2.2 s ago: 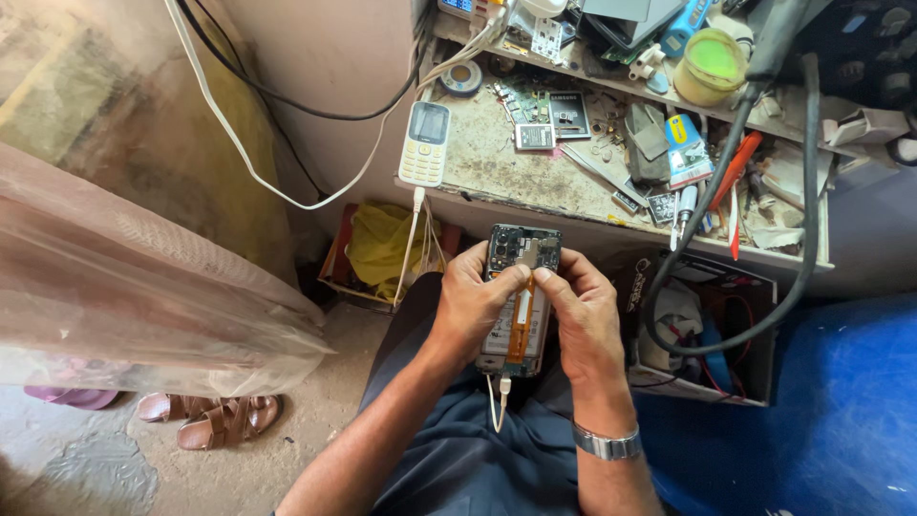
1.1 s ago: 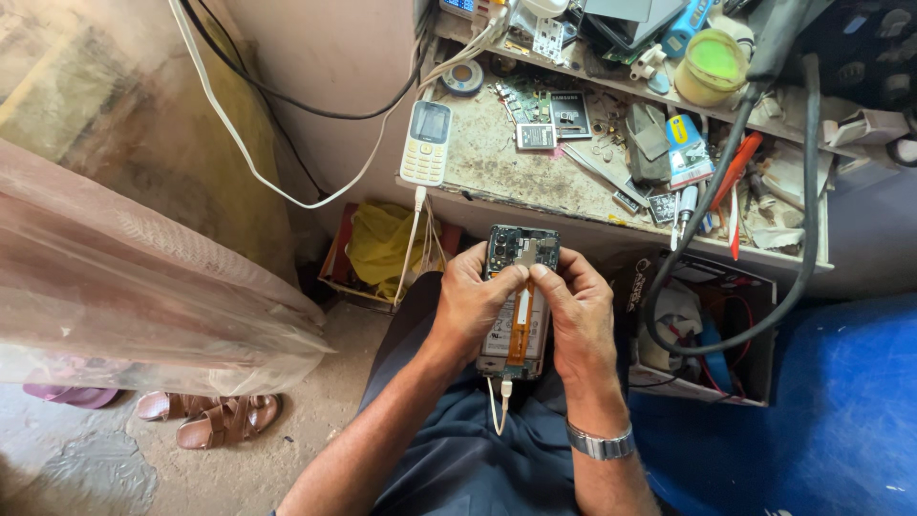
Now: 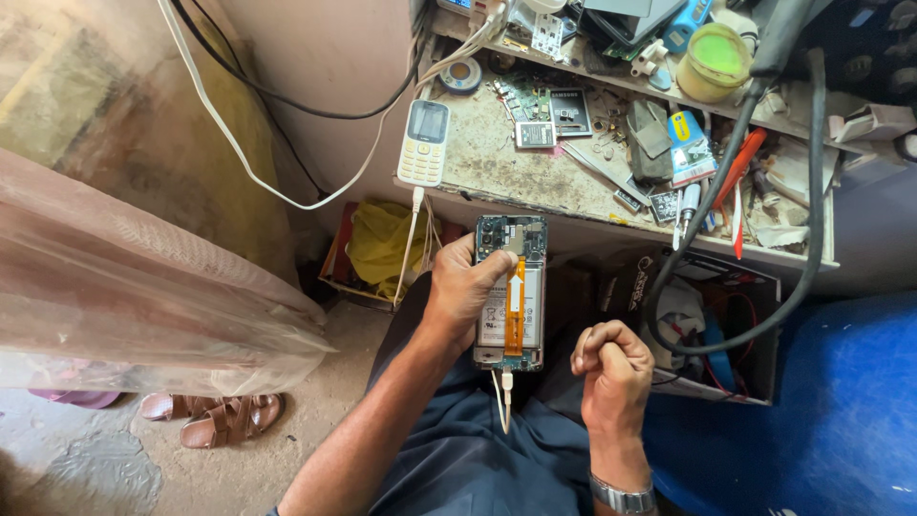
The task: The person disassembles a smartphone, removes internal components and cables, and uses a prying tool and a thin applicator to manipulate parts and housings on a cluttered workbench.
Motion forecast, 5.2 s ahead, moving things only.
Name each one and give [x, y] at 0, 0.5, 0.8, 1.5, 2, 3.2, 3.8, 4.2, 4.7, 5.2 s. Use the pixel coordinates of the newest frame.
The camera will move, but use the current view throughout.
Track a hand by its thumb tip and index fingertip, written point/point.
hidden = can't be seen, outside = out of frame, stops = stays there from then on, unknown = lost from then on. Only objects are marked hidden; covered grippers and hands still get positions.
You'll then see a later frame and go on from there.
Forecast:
right hand: [596, 347]/[592, 350] [567, 352]/[572, 340] [574, 354]/[574, 340] [591, 354]/[581, 380] [580, 328]/[569, 310] [575, 331]/[583, 340] [574, 333]/[572, 322] [525, 329]/[519, 327] stops

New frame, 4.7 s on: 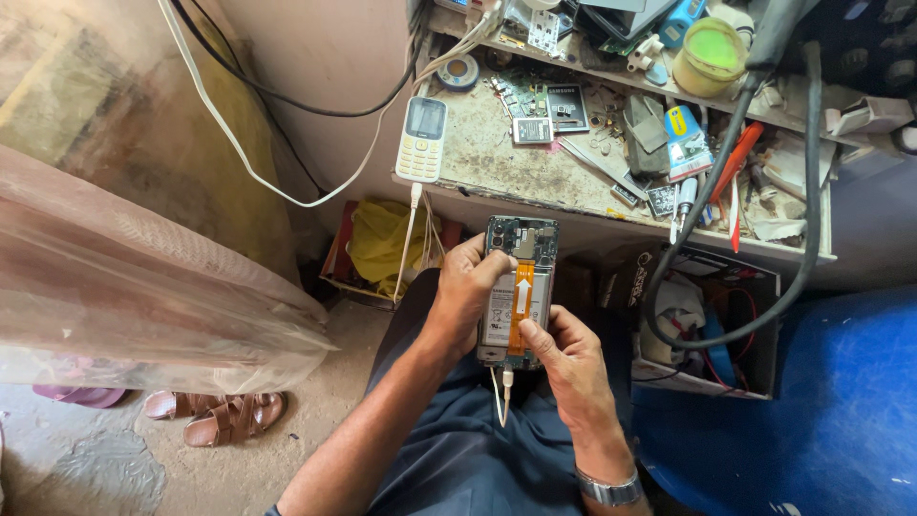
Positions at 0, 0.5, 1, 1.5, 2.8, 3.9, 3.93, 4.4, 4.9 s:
left hand: [508, 259]/[520, 256] [511, 258]/[523, 253] [514, 275]/[507, 254] [516, 272]/[509, 259] [511, 275]/[504, 262] [511, 265]/[515, 238] stops

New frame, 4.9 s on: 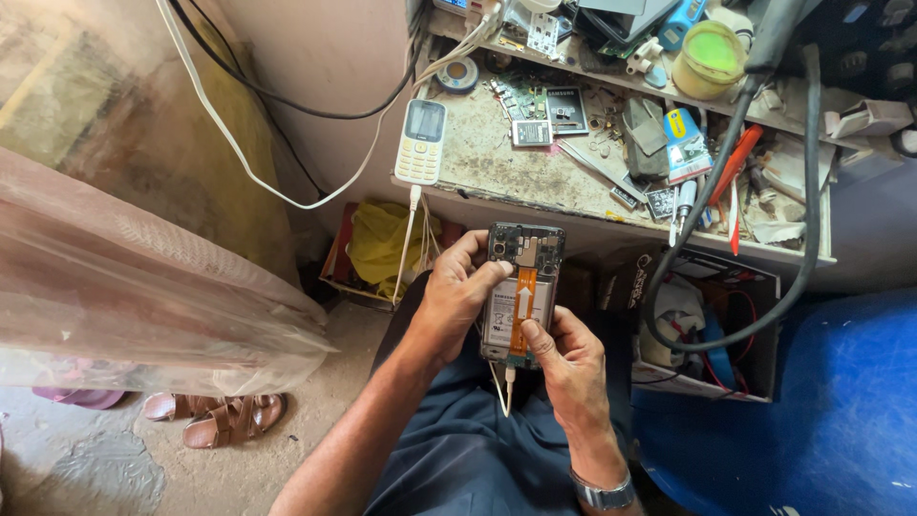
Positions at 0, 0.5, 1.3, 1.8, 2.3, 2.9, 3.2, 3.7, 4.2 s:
left hand: [506, 265]/[514, 247] [512, 262]/[513, 248] [519, 270]/[521, 259] [515, 269]/[515, 267] stops

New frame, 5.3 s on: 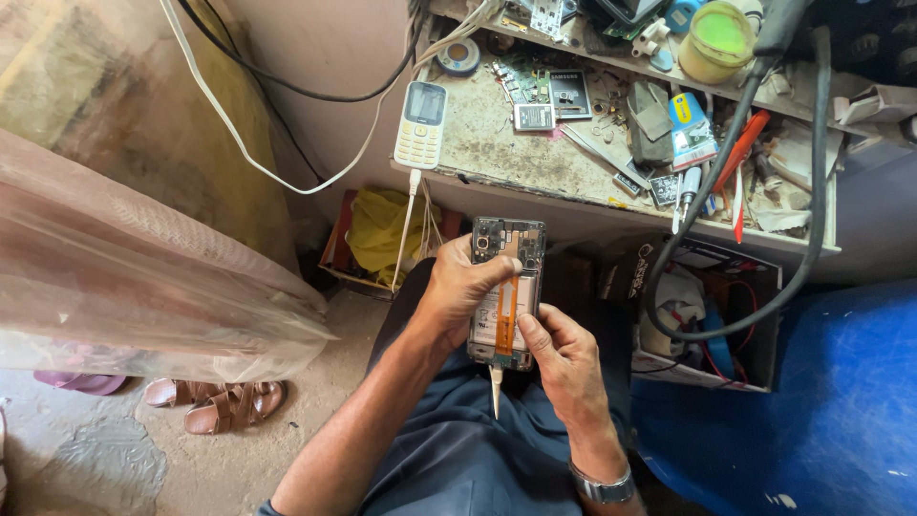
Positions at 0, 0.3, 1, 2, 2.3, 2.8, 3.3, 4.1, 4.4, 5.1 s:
opened smartphone with orange flex cable: [504, 294] [513, 290] [494, 271] [488, 262] [477, 259] [473, 257] [487, 255] stops
white charging cable: [496, 394] [496, 394] [496, 394] [496, 394] [496, 394] [509, 372] [505, 353] [508, 349] [504, 350] [503, 358]
left hand: [515, 262]/[514, 252] [517, 260]/[521, 247] [482, 243]/[528, 218] [434, 217]/[518, 207] [420, 214]/[505, 200] [426, 223]/[498, 210] [456, 234]/[509, 212] [516, 273]/[489, 207] [516, 274]/[491, 211] [515, 274]/[469, 194]
right hand: [526, 321]/[510, 309] [536, 316]/[518, 306] [537, 331]/[520, 313] [529, 339]/[514, 312] [540, 335]/[531, 331] [503, 343]/[502, 336] [515, 343]/[509, 337] [505, 346]/[499, 338] [504, 348]/[496, 339] [502, 349]/[493, 342]

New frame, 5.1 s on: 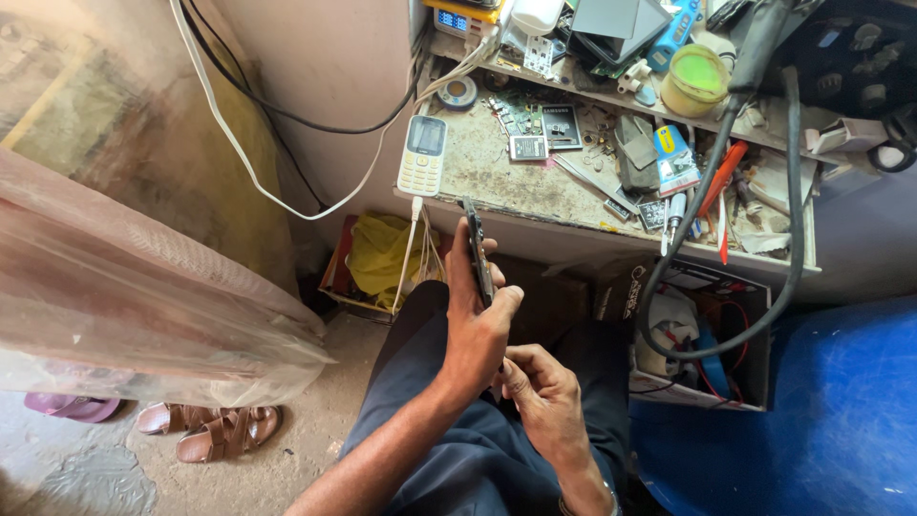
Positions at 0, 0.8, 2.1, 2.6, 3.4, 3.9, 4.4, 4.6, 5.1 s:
opened smartphone with orange flex cable: [480, 272] [509, 256] [491, 264] [484, 287] [487, 288] [489, 295] [493, 299] stops
white charging cable: [502, 368] [512, 393] [511, 392] [555, 363] hidden hidden hidden hidden hidden
left hand: [512, 293]/[467, 218] [538, 274]/[464, 215] [515, 270]/[527, 226] [466, 255]/[516, 234] [449, 251]/[518, 239] [461, 260]/[523, 246] [465, 265]/[527, 253] [468, 270]/[530, 257] [470, 270]/[528, 260]
right hand: [500, 367]/[491, 361] [517, 360]/[499, 357] [531, 347]/[522, 333] [569, 316]/[565, 314] [551, 345]/[551, 333] [515, 365]/[521, 353] [514, 369]/[517, 357] [514, 375]/[519, 363] [516, 376]/[517, 362]

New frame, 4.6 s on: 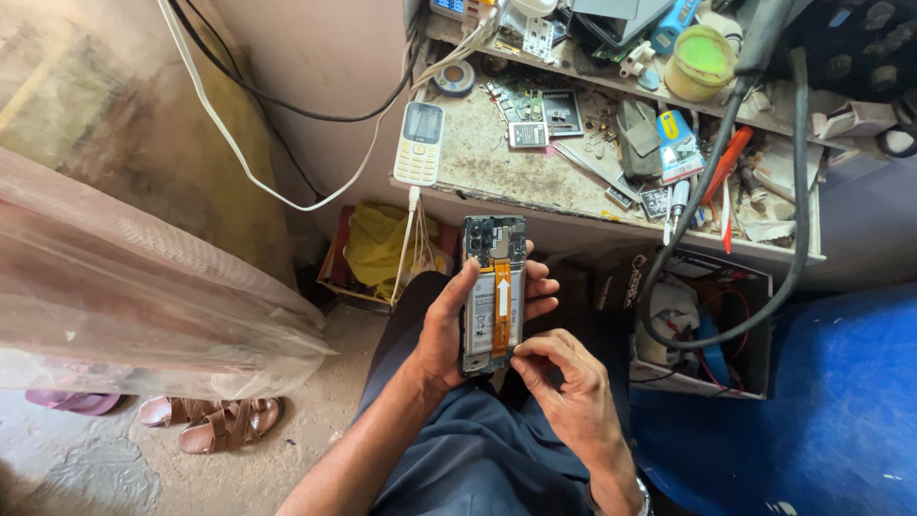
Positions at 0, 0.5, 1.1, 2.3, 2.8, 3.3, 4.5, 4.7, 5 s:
opened smartphone with orange flex cable: [493, 292] [493, 294] [509, 296] [530, 218] [496, 158] outside [574, 236] [561, 237] [534, 248]
left hand: [465, 257]/[528, 244] [467, 257]/[527, 247] [496, 265]/[550, 276] [461, 316]/[496, 298] [441, 387]/[451, 364] [432, 380]/[440, 362] [563, 247]/[576, 244] [550, 247]/[565, 238] [518, 261]/[533, 254]
right hand: [513, 364]/[518, 352] [515, 365]/[516, 351] [518, 369]/[520, 355] [558, 273]/[538, 272] [519, 204]/[503, 209] [679, 37]/[648, 53] [600, 306]/[576, 299] [589, 307]/[563, 301] [610, 256]/[594, 244]

